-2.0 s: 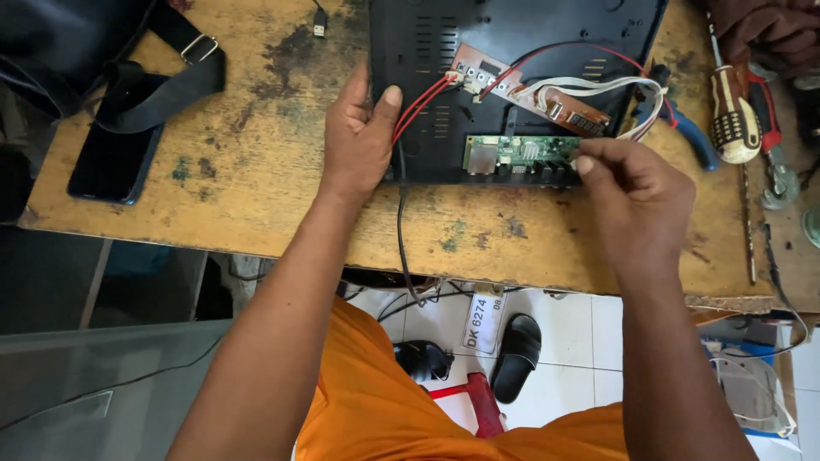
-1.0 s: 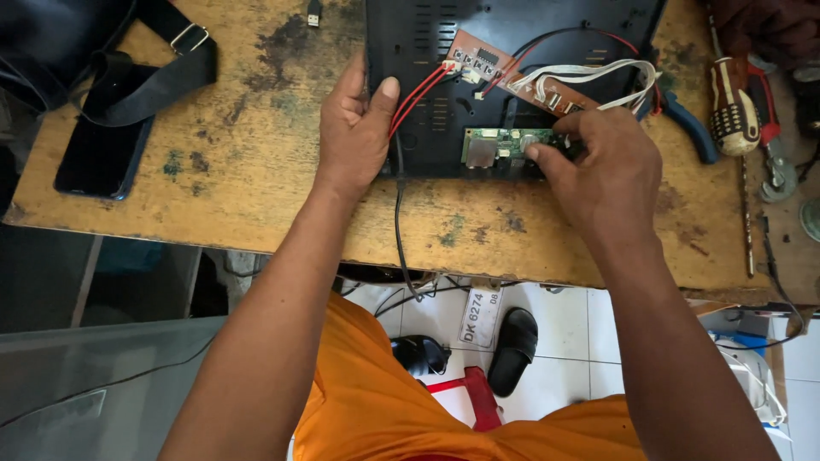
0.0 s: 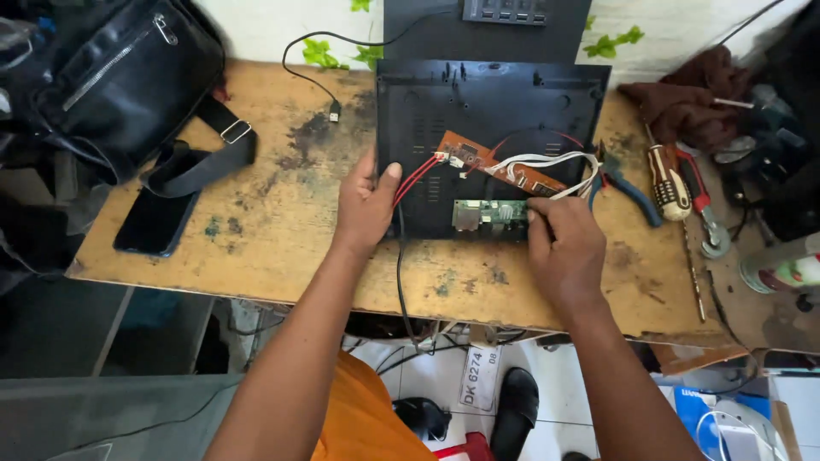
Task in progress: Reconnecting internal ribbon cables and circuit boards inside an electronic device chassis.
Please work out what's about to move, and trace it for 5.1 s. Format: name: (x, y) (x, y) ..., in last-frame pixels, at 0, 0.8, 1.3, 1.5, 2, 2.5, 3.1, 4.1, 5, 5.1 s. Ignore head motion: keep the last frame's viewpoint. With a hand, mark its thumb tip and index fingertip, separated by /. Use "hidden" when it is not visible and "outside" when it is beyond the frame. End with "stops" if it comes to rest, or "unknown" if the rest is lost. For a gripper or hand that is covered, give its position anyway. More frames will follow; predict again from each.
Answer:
white ribbon cables: (573, 158) (572, 161) (561, 162) (566, 164) (568, 165) (562, 173) (565, 171) (561, 170) (553, 167) (552, 168)
left hand: (394, 164)/(391, 134) (394, 165)/(393, 139) (394, 170)/(392, 141) (396, 187)/(391, 136) (392, 189)/(378, 150) (391, 189)/(380, 154) (392, 188)/(374, 147) stops
right hand: (534, 215)/(529, 203) (534, 215)/(529, 206) (521, 219)/(520, 208) (523, 222)/(520, 213) (536, 223)/(559, 193) (520, 219)/(522, 212) (524, 219)/(523, 215) (521, 220)/(516, 215) (507, 215)/(496, 208) (505, 216)/(495, 210)

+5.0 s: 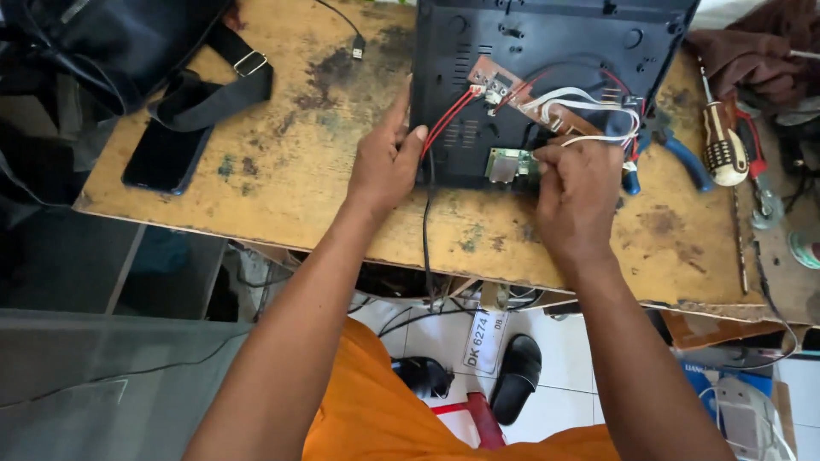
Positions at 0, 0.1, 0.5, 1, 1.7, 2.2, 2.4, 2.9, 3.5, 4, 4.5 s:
black plastic device chassis: (538, 87) (538, 88) (539, 93) (537, 97) (535, 99) (533, 101) (532, 103) (530, 103) (537, 96) stops
long brown circuit board: (536, 102) (536, 102) (536, 102) (536, 102) (524, 100) stops
white ribbon cables: (611, 109) (609, 110) (613, 112) (611, 114) (601, 111) (599, 105) (599, 107) (597, 101) (599, 106) (635, 124) (560, 104)
right hand: (549, 164)/(538, 155) (547, 166)/(536, 158) (555, 168)/(558, 150) (557, 165)/(545, 165) (546, 168)/(552, 134) (544, 161)/(553, 132) (539, 159)/(541, 151) (549, 159)/(536, 162) (549, 132)/(544, 126) (529, 103)/(533, 91) (582, 107)/(580, 104)

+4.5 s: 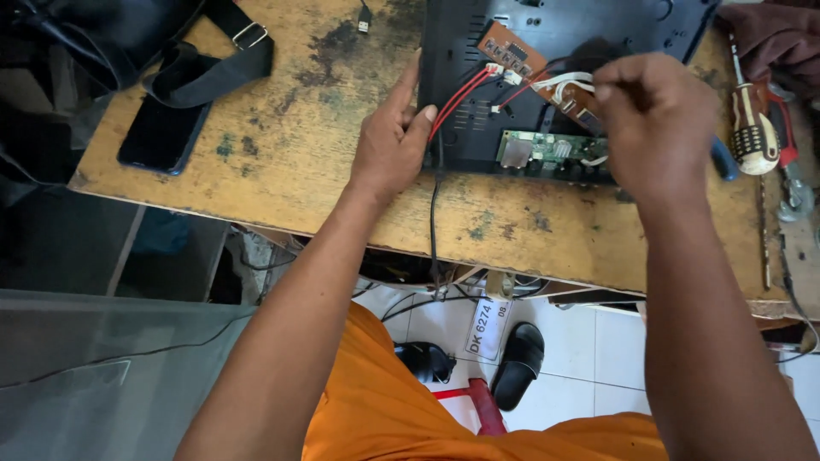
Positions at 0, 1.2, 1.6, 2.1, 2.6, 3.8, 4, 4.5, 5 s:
white ribbon cables: (580, 81) (640, 86) (631, 89) (629, 90) (624, 88) (612, 87) (603, 82) (594, 88) (611, 93)
right hand: (604, 85)/(603, 81) (665, 152)/(666, 154) (609, 156)/(631, 146) (581, 154)/(582, 140) (574, 143)/(578, 125) (556, 137)/(549, 137) (544, 136)/(535, 137) (542, 135)/(539, 133) (564, 150)/(560, 144)

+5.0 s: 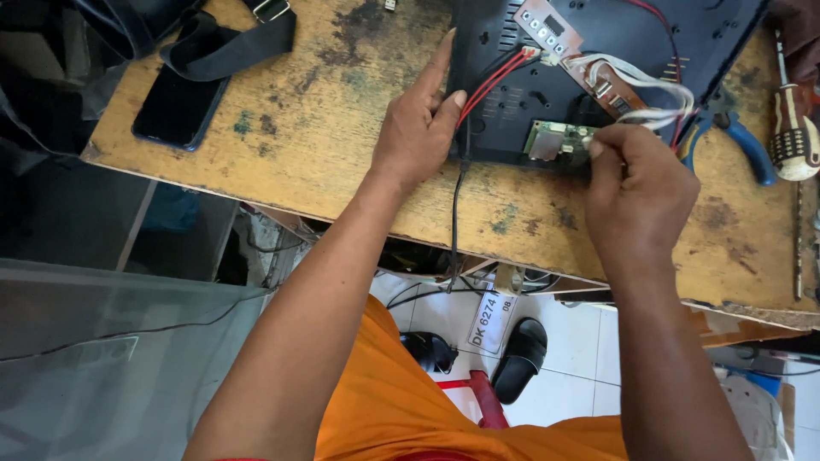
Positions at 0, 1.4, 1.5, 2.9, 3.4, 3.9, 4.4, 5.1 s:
white ribbon cables: (657, 86) (646, 80) (643, 79) (634, 82) (628, 77) (624, 71) (614, 65) (611, 63)
right hand: (601, 144)/(596, 138) (588, 126)/(578, 125) (588, 127)/(571, 129) (585, 137)/(559, 126) (580, 116)/(560, 129) (556, 118)/(562, 119) (563, 123)/(561, 123) (562, 110)/(562, 118)

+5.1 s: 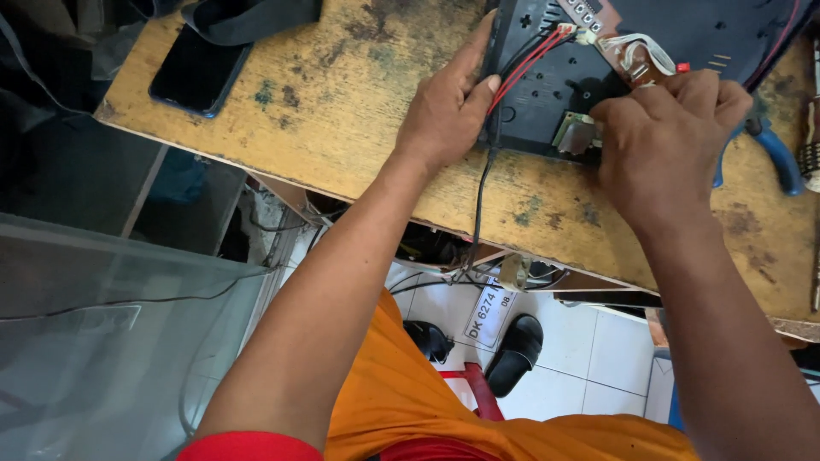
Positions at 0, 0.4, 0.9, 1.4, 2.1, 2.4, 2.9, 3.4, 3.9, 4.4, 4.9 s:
white ribbon cables: (657, 55) (654, 55) (652, 52) (650, 46) (652, 54) (649, 64) (698, 84) stops
thin red and black wire with connectors: (769, 61) (769, 61) (769, 61) (769, 61) (769, 61) (769, 61) (804, 88) (814, 96) (753, 125) (762, 131) (759, 97)
right hand: (599, 102)/(599, 110) (572, 112)/(603, 130) (584, 105)/(593, 111) (585, 108)/(597, 110) (603, 108)/(606, 118) (596, 145)/(603, 140) (783, 100)/(775, 87) (689, 137)/(697, 118) (669, 173)/(660, 152) (619, 212)/(620, 189) (645, 180)/(652, 173)

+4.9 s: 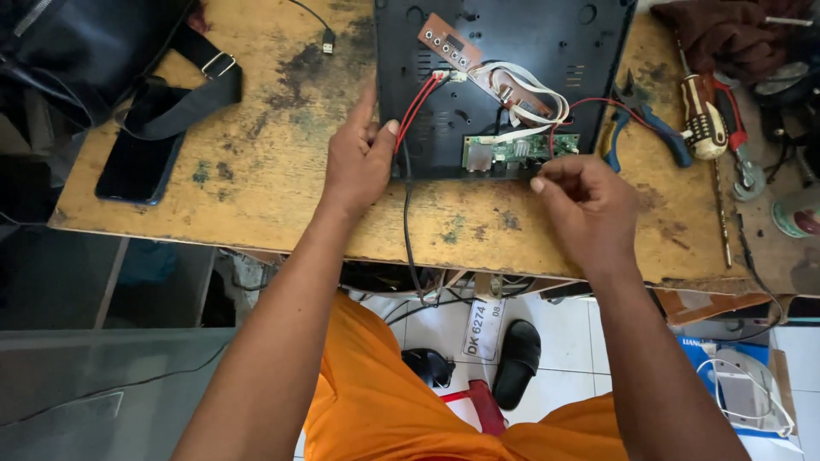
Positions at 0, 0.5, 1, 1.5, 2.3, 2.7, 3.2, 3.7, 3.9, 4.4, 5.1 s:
long brown circuit board: (487, 70) (487, 70) (487, 70) (487, 70) (487, 67) (498, 75) (529, 61) (527, 78) (529, 80) (514, 82) (508, 83)
white ribbon cables: (542, 92) (542, 92) (542, 92) (542, 92) (542, 91) (544, 90) (562, 97) (561, 99) (562, 100) (554, 98) (549, 102)
thin red and black wire with connectors: (575, 105) (572, 108) (575, 102) (572, 111) (572, 80) (575, 82) (597, 108) (599, 99) (600, 98) (584, 97) (581, 99)
right hand: (539, 182)/(544, 175) (539, 186)/(542, 179) (553, 179)/(560, 168) (588, 130)/(585, 122) (555, 134)/(550, 111) (549, 114)/(554, 102) (586, 105)/(591, 84) (604, 85)/(592, 73) (606, 84)/(592, 75) (590, 88)/(576, 78) (568, 125)/(569, 87)

